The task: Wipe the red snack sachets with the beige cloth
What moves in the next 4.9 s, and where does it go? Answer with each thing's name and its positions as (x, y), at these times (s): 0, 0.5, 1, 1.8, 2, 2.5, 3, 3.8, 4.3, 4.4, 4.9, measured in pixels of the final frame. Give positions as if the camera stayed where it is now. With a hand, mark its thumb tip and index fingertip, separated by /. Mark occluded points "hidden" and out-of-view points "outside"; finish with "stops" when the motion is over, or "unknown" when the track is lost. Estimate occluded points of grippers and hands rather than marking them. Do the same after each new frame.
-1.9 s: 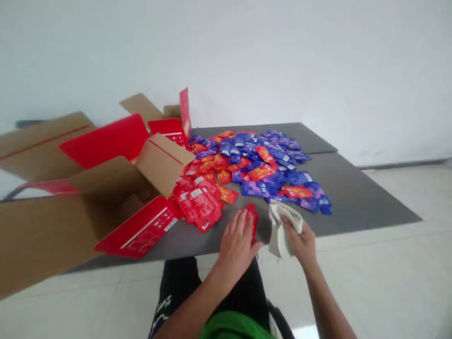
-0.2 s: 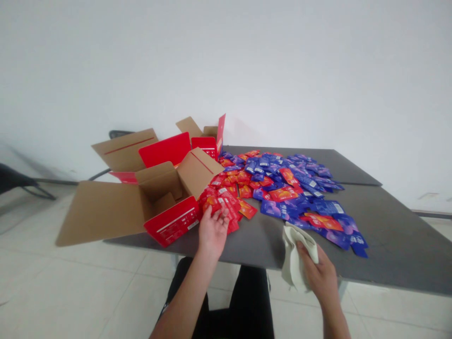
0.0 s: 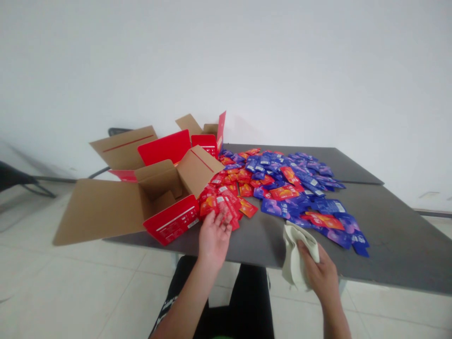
beige cloth: (298, 256) (298, 256) (298, 261) (301, 263) (300, 264) (302, 267) (310, 275) (299, 254) (266, 246) (272, 238) (273, 236)
red snack sachet: (247, 208) (247, 208) (247, 208) (256, 204) (258, 206) (274, 224) (264, 251) (267, 245) (258, 254) (262, 247) (263, 245)
left hand: (216, 211)/(219, 209) (242, 263)/(250, 272) (262, 223)/(269, 219) (258, 209)/(262, 212) (258, 212)/(266, 210) (266, 229)/(271, 223) (259, 235)/(260, 229) (259, 281)/(269, 275) (258, 280)/(266, 277) (258, 278)/(267, 278) (258, 273)/(265, 278)
right hand: (300, 245)/(298, 243) (301, 246)/(296, 245) (299, 248)/(295, 247) (300, 250)/(295, 247) (301, 249)/(294, 246) (302, 253)/(296, 249) (307, 263)/(301, 259) (300, 245)/(297, 241) (270, 246)/(260, 234) (278, 239)/(268, 225) (277, 234)/(267, 221)

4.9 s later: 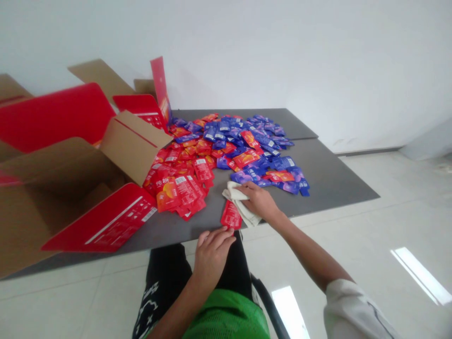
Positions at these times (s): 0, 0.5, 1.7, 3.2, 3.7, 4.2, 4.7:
beige cloth: (241, 202) (241, 201) (230, 218) (241, 196) (238, 201) (234, 209) (228, 220)
red snack sachet: (232, 214) (231, 213) (234, 199) (232, 211) (231, 214) (228, 218) (236, 199)
right hand: (244, 199)/(234, 189) (244, 199)/(235, 189) (237, 217)/(225, 207) (243, 194)/(235, 185) (241, 197)/(232, 188) (238, 207)/(228, 198) (232, 222)/(222, 213)

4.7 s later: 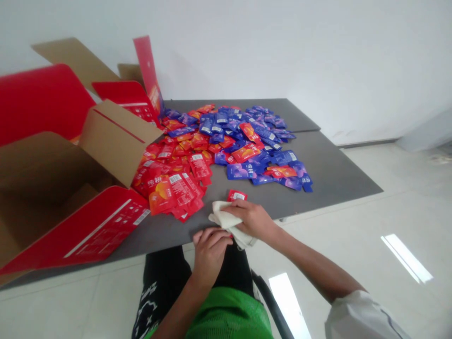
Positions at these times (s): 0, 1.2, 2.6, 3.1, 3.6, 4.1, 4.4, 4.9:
beige cloth: (227, 220) (261, 202) (268, 197) (268, 197) (268, 197) (268, 197) (267, 198) (275, 225)
red snack sachet: (237, 198) (234, 204) (220, 195) (159, 188) (161, 194) stops
left hand: (228, 236)/(234, 245) (231, 231)/(239, 215) (211, 201)/(216, 213) (174, 177)/(175, 176) (158, 182)/(163, 174) (175, 191)/(179, 190) (222, 230)/(227, 246) (243, 177)/(244, 175)
right hand: (232, 221)/(221, 212) (264, 197)/(260, 191) (269, 190)/(268, 183) (269, 189)/(268, 184) (268, 191)/(268, 186) (268, 191)/(268, 187) (268, 192)/(265, 188) (271, 220)/(269, 219)

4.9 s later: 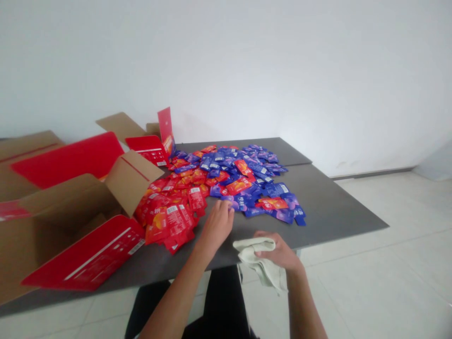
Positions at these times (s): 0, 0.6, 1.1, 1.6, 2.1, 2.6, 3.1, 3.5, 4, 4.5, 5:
beige cloth: (259, 260) (260, 257) (264, 265) (268, 273) (264, 261) (242, 226) (231, 218) (232, 216) (230, 218) (229, 221) (227, 228)
red snack sachet: (237, 186) (242, 181) (244, 220) (225, 236) (221, 229) (225, 231) (222, 233) (222, 231) (221, 234) (221, 235) (220, 240)
left hand: (231, 208)/(233, 206) (244, 184)/(240, 183) (235, 216)/(244, 212) (215, 234)/(231, 232) (236, 267)/(239, 249) (220, 271)/(229, 259) (221, 269)/(229, 260) stops
right hand: (254, 254)/(255, 253) (255, 253)/(253, 253) (259, 263)/(261, 263) (267, 271)/(266, 270) (258, 254)/(256, 252) (240, 223)/(239, 217) (235, 218)/(224, 209) (236, 215)/(227, 207) (236, 217)/(225, 208) (234, 220)/(222, 210) (232, 227)/(220, 217)

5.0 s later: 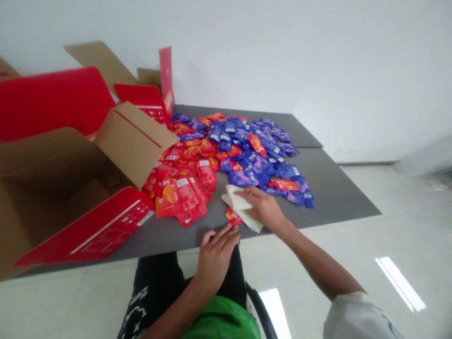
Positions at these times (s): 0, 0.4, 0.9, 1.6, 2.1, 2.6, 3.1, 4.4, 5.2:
beige cloth: (240, 205) (243, 198) (240, 202) (234, 214) (233, 213) (270, 208) (284, 213) (238, 202) (236, 205)
red snack sachet: (234, 217) (236, 212) (235, 215) (241, 195) (242, 196) (239, 205) (243, 199) (231, 215) (230, 218)
left hand: (235, 240)/(241, 236) (235, 239)/(241, 236) (235, 239)/(241, 236) (235, 240)/(241, 236) (235, 239)/(242, 235) (243, 231)/(243, 218) (243, 209)/(238, 199) (228, 244)/(237, 235) (228, 244)/(236, 236)
right hand: (245, 205)/(234, 194) (247, 199)/(238, 188) (245, 202)/(235, 191) (239, 216)/(229, 206) (239, 213)/(229, 205) (272, 206)/(269, 199) (286, 206)/(283, 202) (244, 202)/(232, 191) (238, 205)/(229, 197)

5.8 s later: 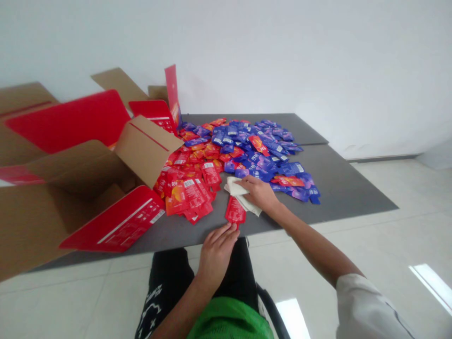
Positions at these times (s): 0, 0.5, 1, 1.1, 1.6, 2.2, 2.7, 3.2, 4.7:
beige cloth: (240, 193) (238, 195) (237, 198) (230, 212) (228, 221) (230, 219) (231, 209) (236, 193) (277, 209)
red snack sachet: (236, 210) (235, 211) (235, 213) (235, 195) (238, 199) (237, 198) (234, 221) (235, 210) (194, 191)
left hand: (234, 239)/(241, 233) (234, 238)/(241, 233) (234, 237)/(241, 234) (234, 238)/(240, 235) (234, 237)/(240, 237) (234, 237)/(240, 236) (234, 238)/(240, 236) (234, 238)/(241, 235) (194, 185)/(197, 197)
right hand: (244, 193)/(235, 184) (242, 195)/(232, 186) (241, 196)/(231, 187) (237, 211)/(225, 203) (236, 217)/(225, 209) (235, 219)/(225, 212) (237, 210)/(225, 202) (240, 192)/(231, 183) (275, 201)/(278, 198)

